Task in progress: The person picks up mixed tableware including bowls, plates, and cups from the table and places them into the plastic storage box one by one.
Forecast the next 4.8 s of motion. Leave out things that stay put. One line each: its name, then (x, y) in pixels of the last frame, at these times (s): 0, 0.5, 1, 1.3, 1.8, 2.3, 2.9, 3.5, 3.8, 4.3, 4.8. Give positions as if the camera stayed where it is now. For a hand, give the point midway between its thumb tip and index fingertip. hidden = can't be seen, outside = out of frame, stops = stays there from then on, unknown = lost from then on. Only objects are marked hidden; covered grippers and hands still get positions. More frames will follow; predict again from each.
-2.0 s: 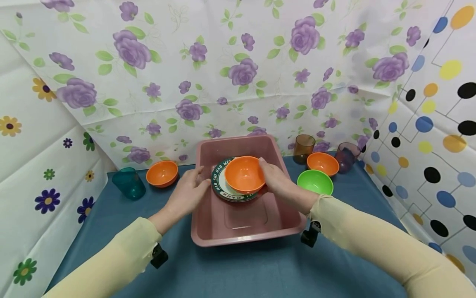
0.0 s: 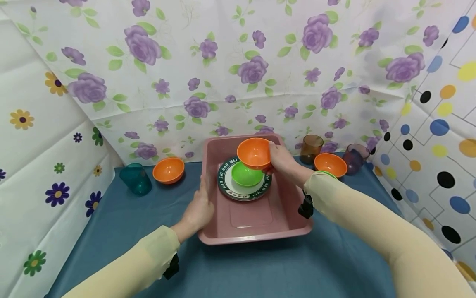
orange plastic bowl: (255, 154) (249, 155) (248, 160) (249, 164) (249, 166) (249, 166) (248, 171) stops
right hand: (262, 147) (256, 148) (254, 152) (255, 155) (258, 156) (259, 159) (258, 166) (259, 169) (259, 169) (261, 156) (279, 170)

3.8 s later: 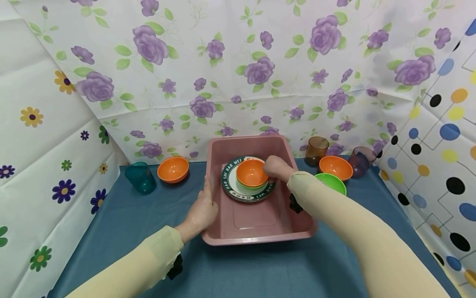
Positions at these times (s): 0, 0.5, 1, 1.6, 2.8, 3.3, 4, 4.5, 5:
left hand: (209, 186) (209, 187) (209, 186) (209, 186) (193, 180) (164, 180) stops
right hand: (264, 170) (266, 157) (284, 172) (292, 184) stops

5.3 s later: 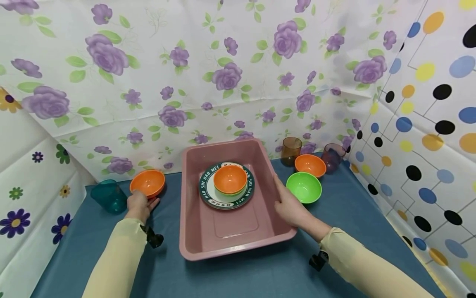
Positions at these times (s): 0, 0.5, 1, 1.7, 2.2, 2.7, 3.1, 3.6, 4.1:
orange plastic bowl: (147, 184) (151, 180) (154, 172) (197, 174) (228, 181) (232, 182) stops
left hand: (134, 193) (137, 178) (141, 166) (184, 164) (214, 170) (218, 171) (221, 170) (220, 171) (213, 173)

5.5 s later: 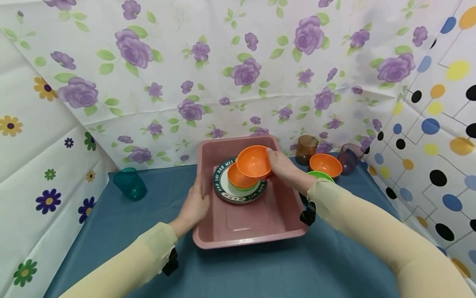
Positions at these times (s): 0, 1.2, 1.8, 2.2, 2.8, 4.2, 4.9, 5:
orange plastic bowl: (254, 162) (244, 168) stops
right hand: (260, 154) (251, 159) (253, 162) (254, 166) (255, 162) (304, 160) (337, 166) (336, 170)

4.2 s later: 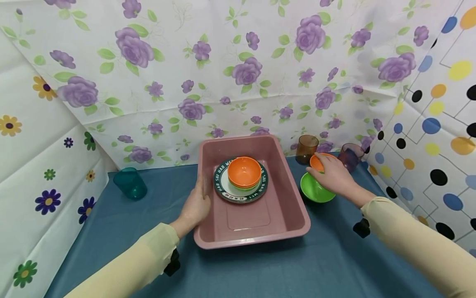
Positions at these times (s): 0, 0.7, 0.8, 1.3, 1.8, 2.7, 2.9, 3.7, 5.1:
green plastic bowl: (317, 190) (317, 190) (317, 190) (317, 190) (317, 190) (316, 187) (317, 185) (323, 178) (271, 162)
right hand: (305, 159) (338, 166) (337, 169) (326, 178) (324, 180) (324, 179) (323, 179) (328, 171) (275, 154)

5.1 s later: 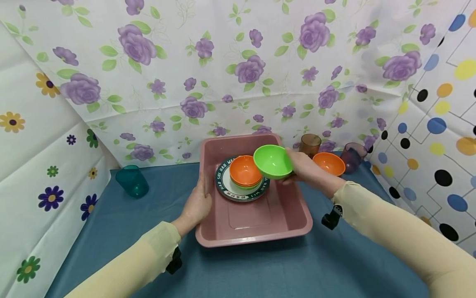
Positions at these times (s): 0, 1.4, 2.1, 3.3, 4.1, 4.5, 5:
green plastic bowl: (273, 161) (252, 168) (246, 172) (245, 174) (243, 166) (242, 162) (243, 160)
left hand: (203, 179) (224, 158) (233, 164) (230, 164) (228, 156) (228, 152) (230, 153)
right hand: (277, 153) (256, 159) (250, 163) (282, 171) stops

